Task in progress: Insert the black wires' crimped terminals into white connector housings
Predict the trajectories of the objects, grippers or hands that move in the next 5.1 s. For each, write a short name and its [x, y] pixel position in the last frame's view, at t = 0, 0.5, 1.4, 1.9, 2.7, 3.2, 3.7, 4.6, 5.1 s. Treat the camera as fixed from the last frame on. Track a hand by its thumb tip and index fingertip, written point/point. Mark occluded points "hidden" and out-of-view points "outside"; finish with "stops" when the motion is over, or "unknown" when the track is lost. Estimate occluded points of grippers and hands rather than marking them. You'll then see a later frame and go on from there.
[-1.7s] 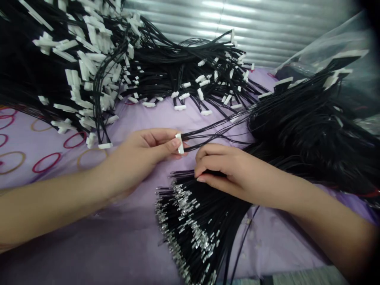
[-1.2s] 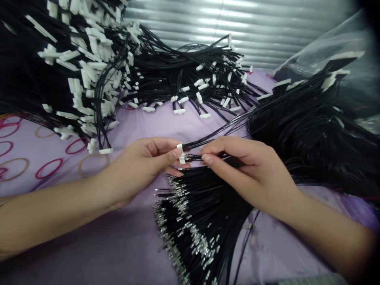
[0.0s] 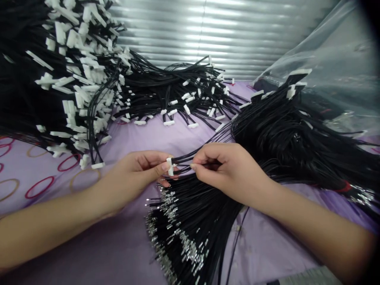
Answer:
right hand: [197, 168]/[198, 175] [197, 171]/[198, 176] [198, 169]/[199, 174] [197, 174]/[199, 178] [196, 175]/[198, 180] [196, 176]/[196, 180] [197, 172]/[198, 179] [195, 172]/[193, 176] [193, 169]/[191, 174]

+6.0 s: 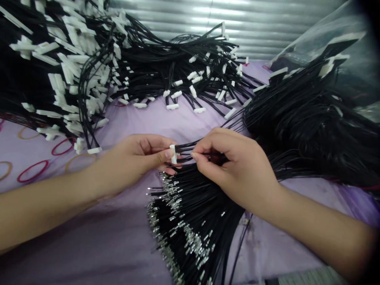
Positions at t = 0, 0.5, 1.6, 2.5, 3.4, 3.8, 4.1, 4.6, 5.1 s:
white connector housing with black wires: [173, 154] [173, 156] [173, 156] [172, 156] [166, 143] [167, 146] [167, 148] [170, 151] [169, 151]
black wire with crimped terminal: [192, 154] [192, 156] [192, 152] [182, 155] hidden hidden hidden hidden hidden
black wire with crimped terminal: hidden hidden hidden hidden [188, 180] [185, 155] [190, 147] [189, 150] [187, 151]
left hand: [181, 156]/[185, 160] [181, 156]/[186, 160] [180, 156]/[183, 157] [183, 157]/[189, 160] [171, 143]/[175, 144] [175, 147]/[178, 150] [173, 148]/[179, 153] [178, 151]/[179, 155] [178, 152]/[180, 156]
right hand: [199, 157]/[197, 161] [196, 156]/[198, 162] [196, 153]/[196, 158] [186, 155]/[185, 161] [188, 183]/[188, 187] [191, 156]/[184, 158] [198, 151]/[193, 154] [194, 152]/[190, 155] [193, 153]/[188, 155]

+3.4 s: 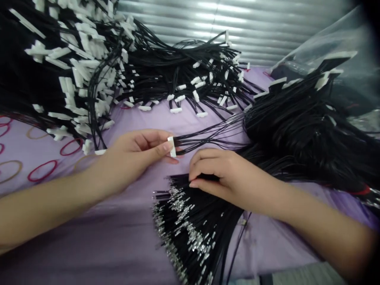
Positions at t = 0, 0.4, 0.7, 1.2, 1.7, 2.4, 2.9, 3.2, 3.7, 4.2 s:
white connector housing with black wires: [172, 146] [172, 149] [172, 151] [175, 154] [174, 154] [174, 154] [174, 155] [169, 145] [172, 149] [173, 147]
black wire with crimped terminal: [191, 182] [190, 158] [195, 152] [193, 154] [191, 154] [188, 156] [184, 156] hidden hidden hidden
left hand: [177, 147]/[179, 147] [180, 151]/[182, 153] [178, 151]/[183, 156] [182, 154]/[183, 158] [183, 155]/[184, 159] [183, 155]/[183, 159] [184, 154]/[186, 160] [176, 142]/[176, 147] [181, 147]/[184, 152] [181, 148]/[182, 154]
right hand: [192, 185]/[191, 188] [196, 160]/[188, 161] [202, 155]/[197, 158] [197, 155]/[194, 159] [197, 157]/[192, 158] [194, 158]/[189, 160] [193, 158]/[188, 161] [194, 168]/[188, 165] [196, 160]/[191, 163] [197, 164]/[191, 166]

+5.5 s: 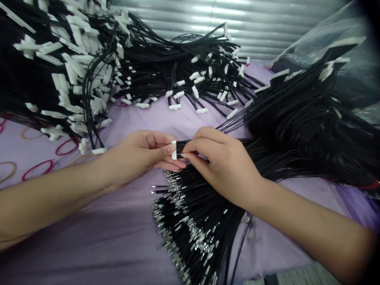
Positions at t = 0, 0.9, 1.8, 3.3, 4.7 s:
right hand: [188, 154]/[186, 157] [197, 152]/[188, 153] [190, 152]/[182, 158] [188, 158]/[186, 162] [197, 159]/[191, 160]

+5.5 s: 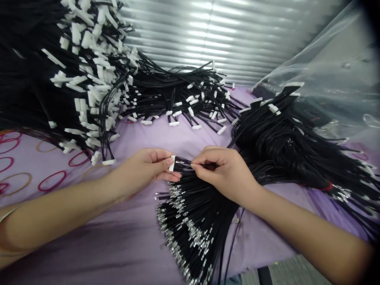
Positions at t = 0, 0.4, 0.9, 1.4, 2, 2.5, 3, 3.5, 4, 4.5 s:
black wire with crimped terminal: [192, 165] [191, 165] [190, 165] [191, 163] [189, 166] [185, 165] [184, 164] [184, 164] [187, 164] [189, 165]
left hand: [180, 159]/[182, 164] [181, 160]/[183, 165] [181, 161]/[183, 165] [181, 163]/[183, 166] [182, 164]/[183, 168] [180, 163]/[183, 166] [182, 164]/[183, 167] [181, 163]/[184, 168] [182, 166]/[186, 168] [184, 166]/[186, 168]

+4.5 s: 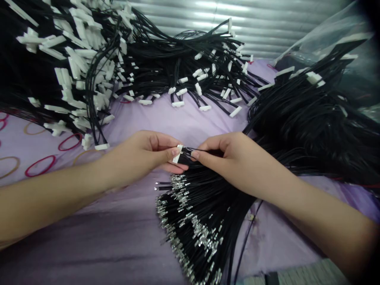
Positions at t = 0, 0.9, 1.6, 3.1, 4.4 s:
right hand: [193, 154]/[196, 167] [196, 157]/[194, 161] [195, 155]/[195, 160] [188, 150]/[190, 151] [190, 148]/[190, 153]

